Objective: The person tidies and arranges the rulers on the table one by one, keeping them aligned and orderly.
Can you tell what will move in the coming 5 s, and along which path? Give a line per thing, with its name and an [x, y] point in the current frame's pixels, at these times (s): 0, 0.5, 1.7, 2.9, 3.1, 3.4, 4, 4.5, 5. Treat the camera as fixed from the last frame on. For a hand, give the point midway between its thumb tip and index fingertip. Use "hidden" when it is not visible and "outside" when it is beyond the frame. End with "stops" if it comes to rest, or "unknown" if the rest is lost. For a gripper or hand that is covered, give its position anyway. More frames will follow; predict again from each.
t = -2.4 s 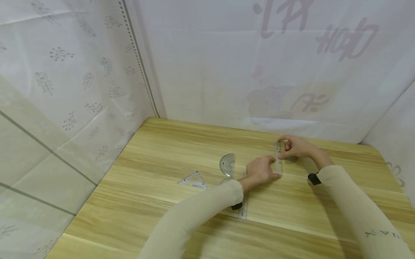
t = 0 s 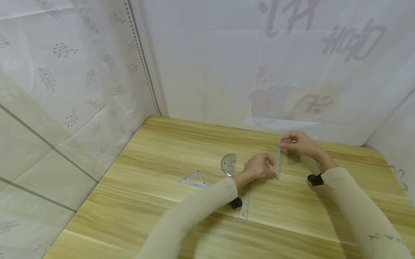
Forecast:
clear straight ruler with black dots: [279, 159] [279, 158] [275, 160] [266, 171] [265, 174] [265, 178] [265, 185] [265, 191] [263, 194]
left hand: [272, 171] [272, 171] [267, 173] [258, 186] [257, 189] [257, 194] [257, 201] [256, 207] [255, 210]
right hand: [277, 144] [280, 142] [276, 142] [267, 152] [267, 154] [266, 158] [266, 166] [264, 171] [262, 174]

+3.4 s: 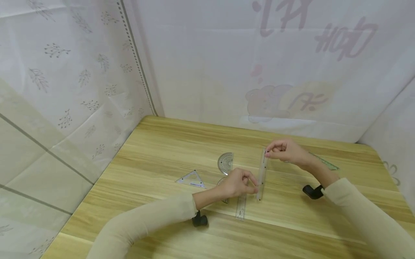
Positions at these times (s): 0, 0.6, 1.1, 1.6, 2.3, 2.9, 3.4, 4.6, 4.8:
clear straight ruler with black dots: [262, 176] [262, 183] [262, 188] [260, 192] [259, 194] [258, 194] stops
left hand: [254, 191] [254, 199] [253, 204] [252, 207] stops
right hand: [263, 155] [262, 163] [261, 169] [259, 172] [256, 175] [255, 175] [256, 177] stops

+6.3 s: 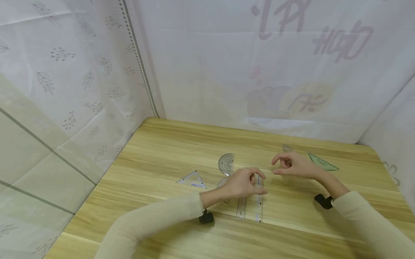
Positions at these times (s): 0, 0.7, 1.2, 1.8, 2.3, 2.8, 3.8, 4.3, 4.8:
left hand: [261, 187] [272, 173] [280, 170] [286, 163] [286, 159] [283, 158] stops
right hand: [270, 170] [286, 163] [293, 159] [297, 152] [294, 149] [290, 150] [285, 150] stops

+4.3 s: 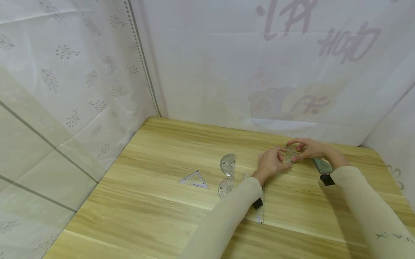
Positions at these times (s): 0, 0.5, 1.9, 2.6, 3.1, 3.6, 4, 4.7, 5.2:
right hand: [286, 153] [285, 153] [285, 153] [285, 153] [285, 153] [284, 151] [285, 149] [288, 148] [288, 144]

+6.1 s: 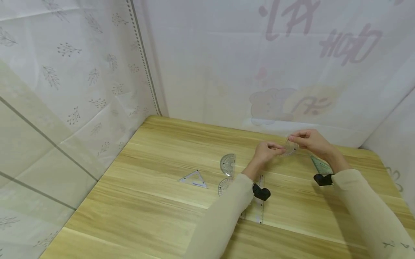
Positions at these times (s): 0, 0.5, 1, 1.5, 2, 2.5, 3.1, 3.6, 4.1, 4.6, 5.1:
small clear protractor: [290, 147] [288, 147] [283, 147] [279, 147] [272, 148] [263, 151] [250, 153] [244, 151] [237, 151] [231, 152] [229, 152]
left hand: [281, 150] [278, 150] [275, 150] [270, 150] [264, 150] [254, 153] [241, 156] [234, 154] [227, 154] [221, 155] [219, 157]
right hand: [286, 140] [282, 138] [279, 137] [273, 138] [267, 138] [259, 142] [246, 144] [239, 142] [232, 142] [226, 142] [225, 143]

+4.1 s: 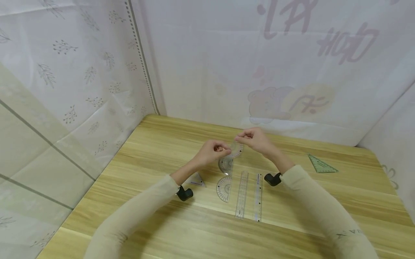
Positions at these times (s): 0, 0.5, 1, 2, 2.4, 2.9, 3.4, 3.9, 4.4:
small clear protractor: [235, 150] [230, 150] [228, 151] [224, 151] [224, 151] [223, 146] [222, 141] stops
left hand: [226, 153] [220, 154] [217, 156] [211, 151] [211, 151] [211, 148] [212, 146] [212, 145] [211, 143]
right hand: [231, 141] [225, 141] [224, 141] [225, 145] [225, 145] [225, 141] [225, 139] [225, 140] [222, 149]

